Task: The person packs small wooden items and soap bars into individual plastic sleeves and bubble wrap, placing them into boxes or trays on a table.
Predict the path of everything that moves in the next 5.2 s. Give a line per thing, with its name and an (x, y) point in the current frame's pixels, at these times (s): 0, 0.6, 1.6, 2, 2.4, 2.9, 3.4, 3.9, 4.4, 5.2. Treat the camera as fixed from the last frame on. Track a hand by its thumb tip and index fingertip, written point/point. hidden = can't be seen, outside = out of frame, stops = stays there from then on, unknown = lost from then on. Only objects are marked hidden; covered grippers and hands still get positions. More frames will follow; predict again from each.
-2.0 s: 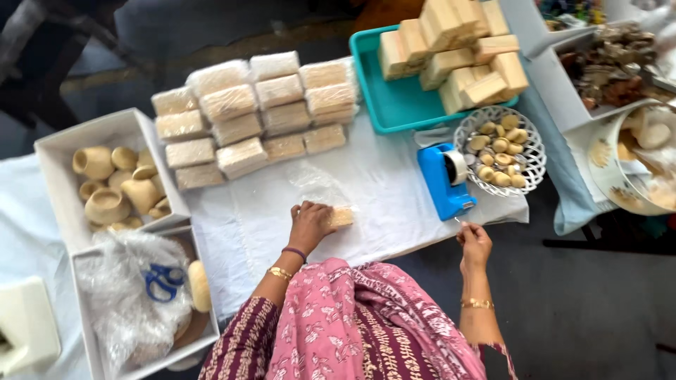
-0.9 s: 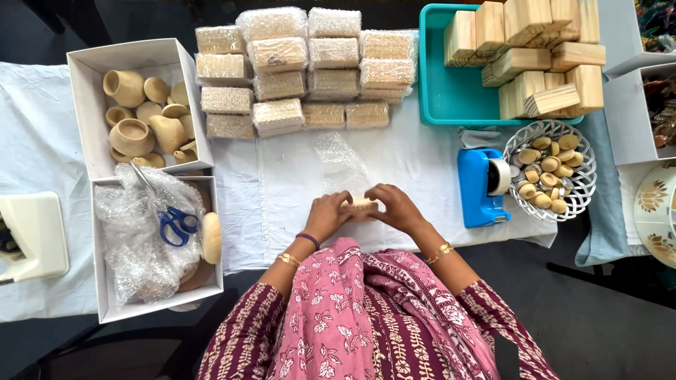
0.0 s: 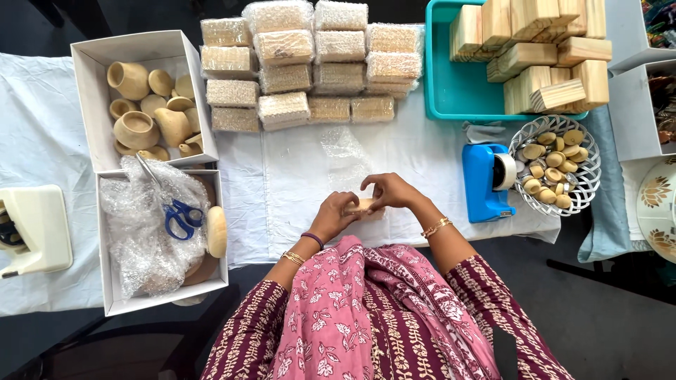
small wooden block: (361, 206) (363, 202) (365, 184) (358, 189) (357, 174) (363, 170) (360, 164) stops
clear bubble wrap strip: (346, 163) (351, 166) (356, 156) (356, 160) (359, 151) (362, 159) (359, 159) (354, 157) (353, 163) (355, 162)
left hand: (360, 218)/(354, 205) (357, 212)/(352, 197) (354, 192)/(349, 177) (344, 163)/(350, 169) (351, 175)/(344, 167) (350, 165)/(349, 151) (349, 180)/(349, 155) (352, 175)/(339, 157) (351, 177)/(340, 163) (354, 165)/(344, 153)
right hand: (371, 210)/(365, 193) (369, 205)/(370, 189) (370, 189)/(373, 154) (372, 201)/(367, 179) (368, 184)/(366, 164) (374, 169)/(383, 148) (366, 177)/(364, 156) (362, 169)/(362, 151) (364, 166)/(364, 152) (516, 180)/(521, 175)

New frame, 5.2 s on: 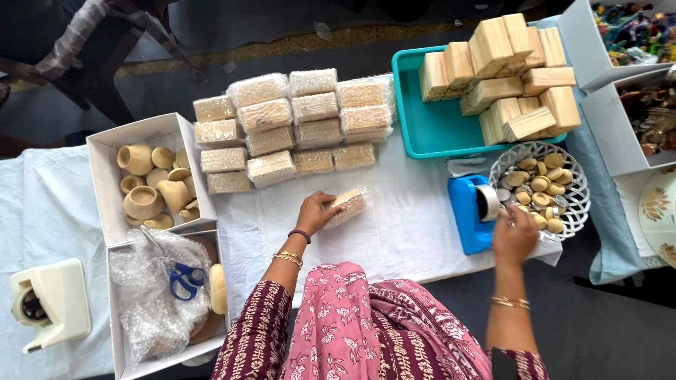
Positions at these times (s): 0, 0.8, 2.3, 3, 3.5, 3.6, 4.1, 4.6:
left hand: (344, 210)/(334, 199) (348, 219)/(346, 202) (350, 220)/(347, 202) (346, 219)/(344, 203) (349, 228)/(345, 205) (349, 221)/(332, 192) (339, 214)/(337, 206) (341, 211)/(342, 190)
right hand: (502, 211)/(508, 206) (494, 228)/(497, 228) (412, 237)/(416, 223) (351, 202)/(372, 200) (356, 228)/(372, 192) (360, 221)/(362, 198) (360, 220)/(358, 199) (425, 214)/(433, 205)

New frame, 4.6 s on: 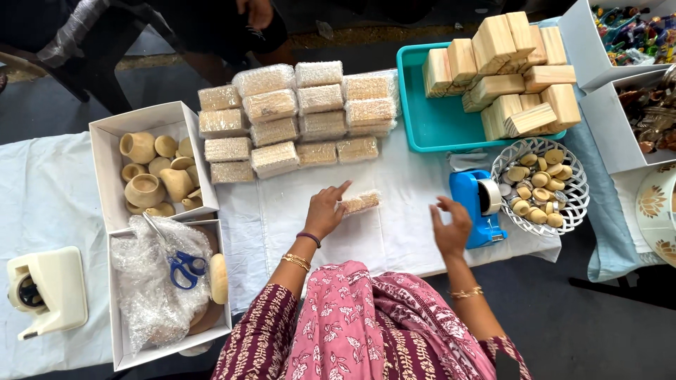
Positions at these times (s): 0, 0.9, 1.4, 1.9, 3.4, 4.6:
left hand: (346, 204)/(348, 183) (346, 204)/(340, 200) (344, 206)/(341, 196) (343, 205)/(340, 200) (346, 212)/(349, 205) (346, 211)/(353, 199)
right hand: (431, 207)/(438, 198) (508, 230)/(509, 224) (498, 220)/(505, 223) (502, 234)/(510, 228) (355, 203)/(369, 197) (355, 214)/(366, 199)

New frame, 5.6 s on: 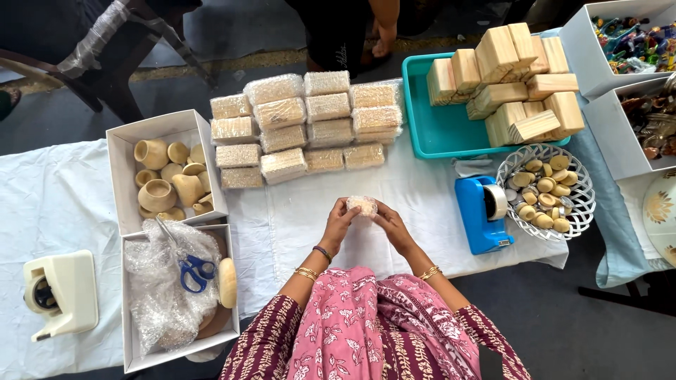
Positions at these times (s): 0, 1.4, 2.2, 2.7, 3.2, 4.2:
left hand: (359, 207)/(357, 203) (364, 210)/(365, 204) (365, 220)/(351, 201) (366, 218)/(353, 205) (367, 216)/(348, 212) (367, 214)/(345, 214)
right hand: (371, 215)/(365, 200) (371, 218)/(370, 212) (370, 225)/(370, 221) (448, 220)/(448, 214) (501, 230)/(508, 230) (499, 244)/(500, 246)

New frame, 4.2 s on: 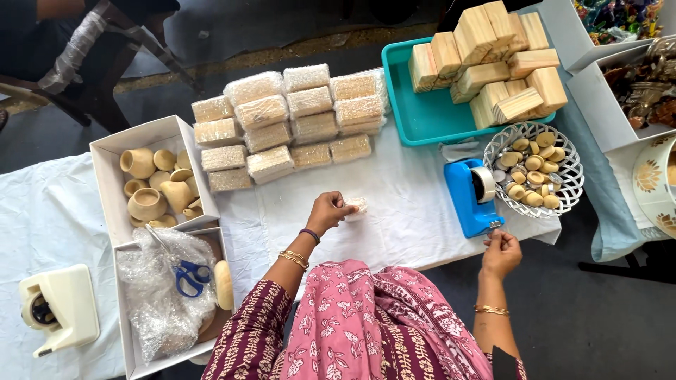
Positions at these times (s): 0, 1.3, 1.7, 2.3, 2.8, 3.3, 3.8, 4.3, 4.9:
small wooden block: (355, 206) (361, 209) (360, 211) (358, 203) (354, 216) (361, 215) (361, 218) (364, 213) (360, 212)
clear bubble wrap strip: (355, 206) (361, 209) (360, 211) (358, 203) (354, 216) (361, 215) (361, 218) (364, 213) (360, 212)
left hand: (357, 208)/(335, 210) (355, 207)/(347, 200) (363, 203)/(345, 206) (347, 221)/(335, 194) (352, 229)/(343, 199) (352, 211)/(350, 210) (356, 217)/(354, 208) (356, 211)/(358, 208) (366, 220)/(362, 205)
right hand: (494, 228)/(495, 230) (364, 208)/(379, 208) (364, 216)/(374, 223) (367, 215)/(362, 184) (357, 227)/(358, 204) (354, 218)/(356, 206) (363, 222)/(358, 209) (360, 216)/(361, 210) (365, 215)/(364, 207)

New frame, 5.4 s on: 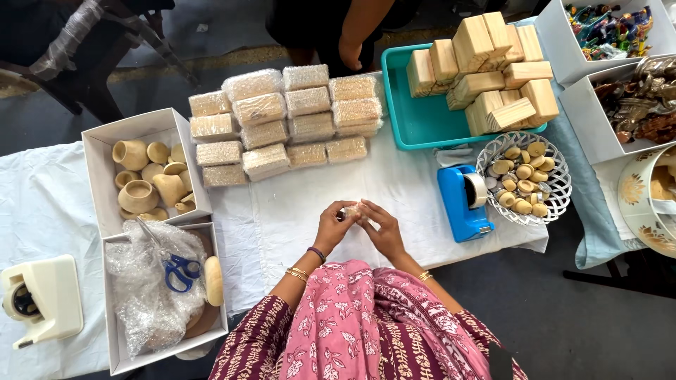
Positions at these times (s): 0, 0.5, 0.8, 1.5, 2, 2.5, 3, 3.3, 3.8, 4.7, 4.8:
right hand: (357, 224)/(358, 206) (364, 220)/(363, 208) (362, 213)/(362, 207) (373, 212)/(371, 204) (364, 211)/(363, 207) (447, 201)/(445, 202) (487, 219)/(490, 219) (492, 223)/(492, 224) (471, 252)/(470, 254) (369, 214)/(371, 217) (370, 214)/(372, 216)

